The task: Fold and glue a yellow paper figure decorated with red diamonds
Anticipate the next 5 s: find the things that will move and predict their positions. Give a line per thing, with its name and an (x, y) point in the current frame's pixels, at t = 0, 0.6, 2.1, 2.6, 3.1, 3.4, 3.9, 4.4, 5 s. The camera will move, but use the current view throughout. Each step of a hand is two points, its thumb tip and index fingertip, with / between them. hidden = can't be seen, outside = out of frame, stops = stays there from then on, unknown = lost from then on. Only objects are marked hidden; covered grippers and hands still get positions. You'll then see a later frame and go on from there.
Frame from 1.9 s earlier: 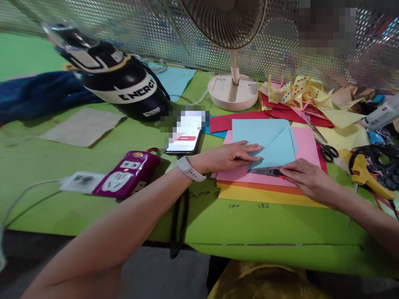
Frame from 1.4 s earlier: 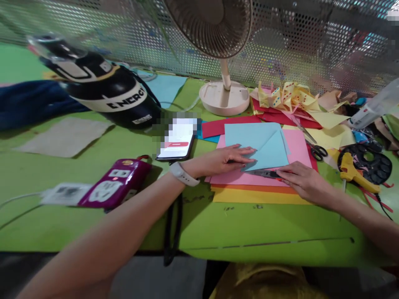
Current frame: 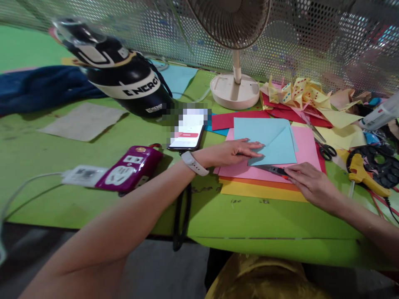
orange and black utility knife: (278, 171) (280, 172) (283, 173) (296, 176) (293, 173) (286, 172) (275, 171) (284, 176) (321, 140)
left hand: (252, 157)/(266, 159) (252, 157)/(265, 159) (252, 158)/(264, 159) (250, 158)/(263, 159) (250, 158)/(264, 159) (249, 157)/(264, 159) (250, 158)/(265, 160) (252, 159)/(262, 154) (261, 164)/(258, 150)
right hand: (293, 179)/(279, 171) (295, 179)/(281, 171) (301, 182)/(287, 174) (313, 186)/(297, 177) (310, 181)/(296, 172) (299, 180)/(287, 172) (289, 178)/(275, 171) (301, 185)/(287, 178) (325, 148)/(318, 141)

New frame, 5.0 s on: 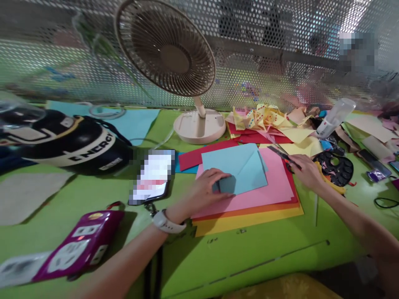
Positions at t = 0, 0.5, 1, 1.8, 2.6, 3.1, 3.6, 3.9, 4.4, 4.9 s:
orange and black utility knife: (285, 157) (290, 164) stops
folded light blue paper triangle: (249, 174) (249, 169) (251, 174) (247, 172) (251, 179) (253, 181) (249, 182) (248, 182) (253, 181) (253, 181)
light blue paper strip: hidden (248, 181) (286, 154) (302, 154) stops
left hand: (234, 194)/(231, 178) (233, 193)/(233, 180) (234, 188)/(234, 181) (230, 187)/(231, 167) (236, 194)/(239, 194) (241, 192)/(242, 195) (237, 190)/(232, 196) (227, 191)/(222, 197) (260, 220)/(256, 186) (260, 222)/(255, 186)
right hand: (291, 162)/(284, 157) (268, 174)/(264, 162) (296, 150)/(292, 148) (257, 164)/(253, 162) (268, 185)/(263, 189) (266, 189)/(265, 193) (263, 186)/(265, 189) stops

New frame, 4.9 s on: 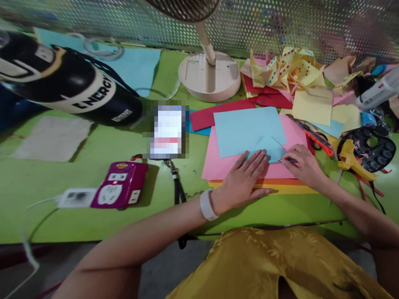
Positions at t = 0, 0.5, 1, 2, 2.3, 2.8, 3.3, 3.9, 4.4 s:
left hand: (273, 193)/(272, 158) (271, 193)/(272, 158) (271, 194)/(272, 160) (272, 195)/(275, 161) (273, 196)/(275, 161) (273, 197)/(274, 161) (270, 196)/(274, 161) (242, 197)/(246, 162) (262, 170)/(249, 174)
right hand: (282, 159)/(282, 162) (284, 158)/(285, 161) (292, 156)/(295, 160) (269, 187)/(269, 161) (269, 186)/(269, 162) (268, 187)/(269, 161) (283, 185)/(286, 160) (290, 184)/(292, 159) (278, 166)/(287, 168)

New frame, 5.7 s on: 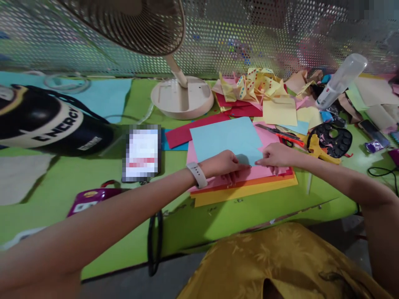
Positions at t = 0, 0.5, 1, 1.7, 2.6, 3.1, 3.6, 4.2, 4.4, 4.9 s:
left hand: (257, 171)/(238, 177) (222, 171)/(201, 185) (232, 170)/(235, 168) (229, 168)/(235, 169) (224, 168)/(230, 161) (260, 197)/(251, 158) (259, 194)/(252, 159) stops
right hand: (256, 165)/(271, 166) (252, 168)/(267, 167) (265, 162)/(263, 165) (265, 160)/(263, 163) (258, 159)/(262, 160) (258, 157)/(262, 160) (265, 154)/(268, 157) (251, 188)/(252, 163) (251, 185)/(253, 160) (264, 176)/(263, 156)

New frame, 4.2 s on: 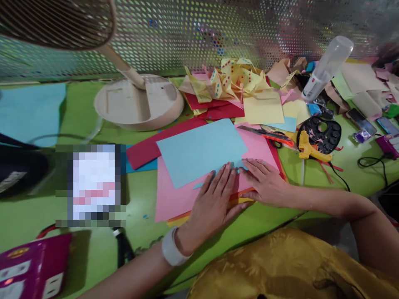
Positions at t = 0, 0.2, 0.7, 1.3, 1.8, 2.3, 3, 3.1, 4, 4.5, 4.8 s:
folded light blue paper triangle: (237, 164) (236, 164) (239, 164) (238, 165) (239, 164) (239, 164) (237, 165) (237, 165) (229, 168) (233, 167) (231, 170)
left hand: (248, 203)/(238, 170) (248, 204)/(239, 170) (248, 204)/(237, 170) (248, 203)/(238, 169) (248, 204)/(237, 169) (248, 203)/(237, 168) (251, 203)/(239, 167) (251, 203)/(240, 167) (236, 213)/(223, 173) (245, 207)/(229, 166) (259, 203)/(246, 164)
right hand: (241, 198)/(239, 171) (241, 196)/(240, 167) (254, 184)/(251, 161) (250, 197)/(246, 170) (256, 182)/(252, 159) (252, 189)/(251, 165) (258, 186)/(255, 165) stops

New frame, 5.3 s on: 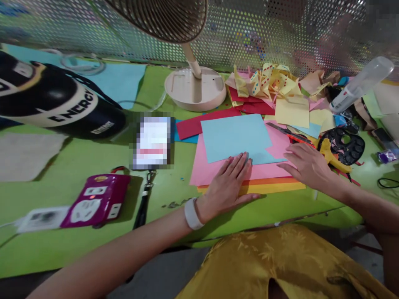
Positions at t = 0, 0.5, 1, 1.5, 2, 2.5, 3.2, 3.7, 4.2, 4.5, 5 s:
folded light blue paper triangle: (259, 158) (253, 158) (259, 158) (249, 159) (256, 158) (251, 159) (261, 151) (260, 166) (260, 159) (259, 156) (257, 157)
left hand: (259, 198)/(254, 159) (258, 199)/(254, 160) (258, 199)/(254, 160) (244, 198)/(239, 161) (262, 164)/(244, 175) (227, 166)/(202, 177) (258, 145)/(252, 154) (259, 154)/(255, 159) (255, 145)/(248, 154) (256, 148)/(254, 155) (257, 151)/(263, 150)
right hand: (276, 166)/(280, 159) (251, 170)/(267, 167) (283, 163)/(294, 165) (265, 165)/(279, 168) (262, 166)/(278, 167) (265, 164)/(276, 166) (263, 157)/(272, 163) (267, 172)/(252, 170) (266, 176)/(252, 177) (266, 173)/(253, 175) (262, 164)/(256, 162)

